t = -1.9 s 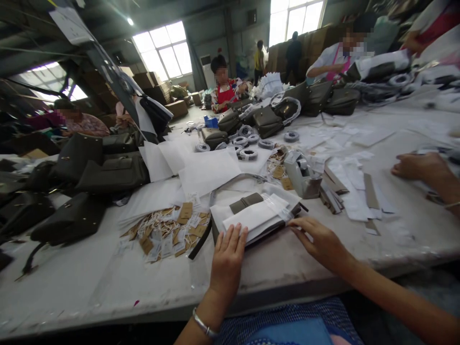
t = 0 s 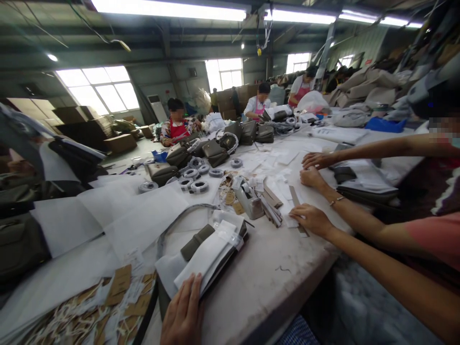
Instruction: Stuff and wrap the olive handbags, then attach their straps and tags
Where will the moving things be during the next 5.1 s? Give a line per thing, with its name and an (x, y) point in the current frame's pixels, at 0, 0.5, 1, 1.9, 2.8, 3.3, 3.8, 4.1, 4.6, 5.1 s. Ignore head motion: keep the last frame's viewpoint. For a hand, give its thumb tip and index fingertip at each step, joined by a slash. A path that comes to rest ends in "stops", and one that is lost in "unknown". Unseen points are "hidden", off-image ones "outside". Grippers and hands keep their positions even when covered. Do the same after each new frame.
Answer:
olive handbag with white foam wrap: (205, 255) (204, 256) (201, 254) (186, 252) (212, 278) (206, 278) (206, 276) (205, 276) (206, 273) (215, 264)
clear plastic strip: (290, 218) (285, 269) (288, 222) hidden (196, 247) (191, 240) (191, 240) (190, 240) (177, 245) (185, 281)
left hand: (195, 297)/(198, 279) (195, 298)/(197, 280) (192, 300)/(187, 282) (172, 305)/(158, 289) (195, 323)/(203, 301) (192, 322)/(201, 300) (191, 322)/(201, 301) (191, 322)/(201, 300) (191, 323)/(200, 300) (198, 318)/(203, 298)
right hand: (291, 215)/(289, 218) (291, 281)/(287, 284) (288, 232)/(288, 222) unknown

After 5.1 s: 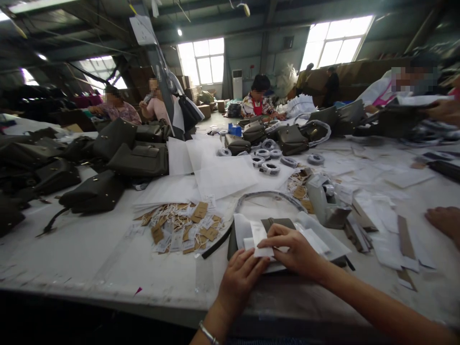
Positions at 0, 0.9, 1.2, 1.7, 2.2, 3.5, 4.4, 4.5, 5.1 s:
clear plastic strip: (260, 238) (264, 263) (264, 265) (266, 264) (266, 268) (268, 271) (268, 276) (267, 277) (264, 259)
left hand: (260, 271)/(267, 260) (257, 271)/(266, 258) (256, 270)/(266, 258) (257, 271)/(268, 259) (258, 270)/(268, 259) (261, 271)/(272, 261) (258, 269)/(270, 258) (257, 268)/(269, 258) (266, 279)/(272, 258)
right hand: (264, 246)/(260, 248) (270, 237)/(264, 232) (257, 225)/(260, 229) (248, 223)/(243, 219) (264, 246)/(252, 235) (258, 228)/(256, 226) (276, 277)/(268, 274) (276, 279)/(268, 275) (279, 283)/(270, 278)

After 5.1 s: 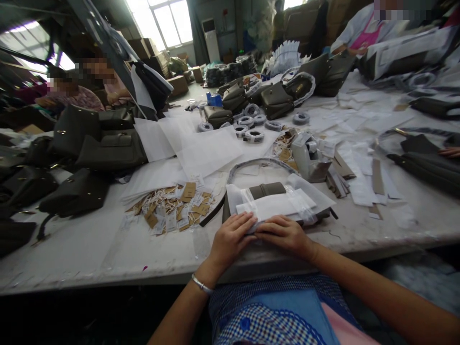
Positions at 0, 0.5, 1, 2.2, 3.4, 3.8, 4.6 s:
clear plastic strip: (250, 220) (250, 214) (250, 219) (255, 244) (258, 250) stops
right hand: (265, 237)/(257, 235) (262, 258)/(252, 250) (257, 247)/(254, 249) (263, 260)/(256, 264) (243, 197)/(244, 200) (275, 261)/(260, 247) (271, 274)/(258, 278)

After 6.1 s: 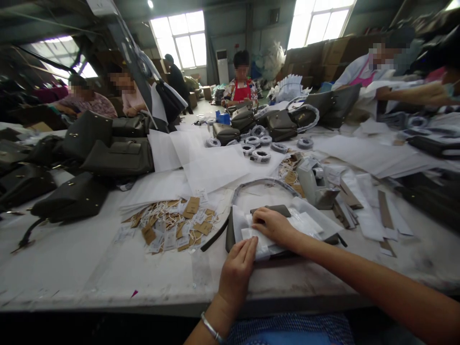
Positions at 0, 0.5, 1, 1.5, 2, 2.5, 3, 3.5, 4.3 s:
olive handbag with white foam wrap: (280, 228) (279, 233) (279, 232) (279, 232) (278, 233) (274, 233) (276, 238) (274, 235) (275, 231)
piece of clear tape: hidden hidden (326, 176) (338, 207) (350, 201) (298, 245) (252, 239) (250, 234) (249, 220)
right hand: (253, 227)/(253, 228) (324, 171)/(325, 175) (328, 167)/(327, 172) (340, 203)/(339, 209) (352, 201)/(350, 203) (305, 249)/(301, 250) (257, 245)/(256, 238) (254, 234)/(252, 229) (244, 215)/(245, 209)

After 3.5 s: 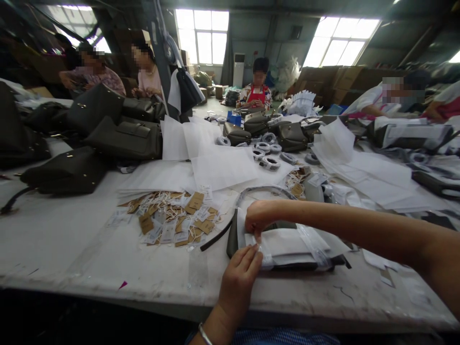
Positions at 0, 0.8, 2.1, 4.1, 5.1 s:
olive handbag with white foam wrap: (282, 245) (283, 241) (283, 244) (334, 222) (335, 246)
piece of clear tape: (254, 241) (254, 226) hidden hidden hidden
coiled wrapped strap: hidden hidden hidden (414, 175) (323, 205)
left hand: (254, 265)/(263, 254) (249, 264)/(263, 253) (240, 259)/(248, 246) (305, 181)/(288, 202) (331, 186)/(323, 190)
right hand: (259, 241)/(257, 235) (250, 220)/(252, 213) (297, 214)/(293, 206) (407, 181)/(391, 183) (341, 205)/(326, 206)

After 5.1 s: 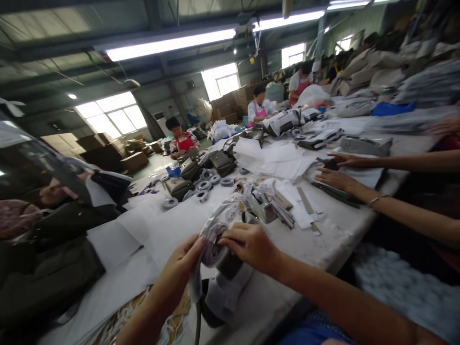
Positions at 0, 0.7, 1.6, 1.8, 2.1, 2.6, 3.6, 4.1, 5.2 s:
olive handbag with white foam wrap: (229, 273) (227, 245) (215, 251) (211, 259) (211, 258) (213, 239) (221, 239) (224, 236) (225, 237)
coiled wrapped strap: (214, 247) (220, 232) (207, 230) (214, 225) (212, 226) (210, 238) (216, 232) hidden (214, 227)
cardboard strip: (305, 200) (303, 196) (229, 232) (223, 228) (192, 226) (192, 231) (201, 244) (212, 248) (208, 239)
left hand: (207, 236)/(216, 231) (211, 228)/(208, 225) (203, 228)/(207, 220) (210, 232)/(214, 222) (209, 237)/(213, 223) (210, 239)/(169, 232) (209, 246)/(213, 239) (206, 260)/(205, 235) (212, 243)/(202, 233)
right hand: (222, 241)/(221, 243) (302, 201)/(309, 201) (239, 234)/(236, 239) (222, 232)/(216, 231) (215, 229)/(211, 237) (213, 234)/(209, 240) (212, 244)/(212, 239) (215, 246)/(220, 256) unknown

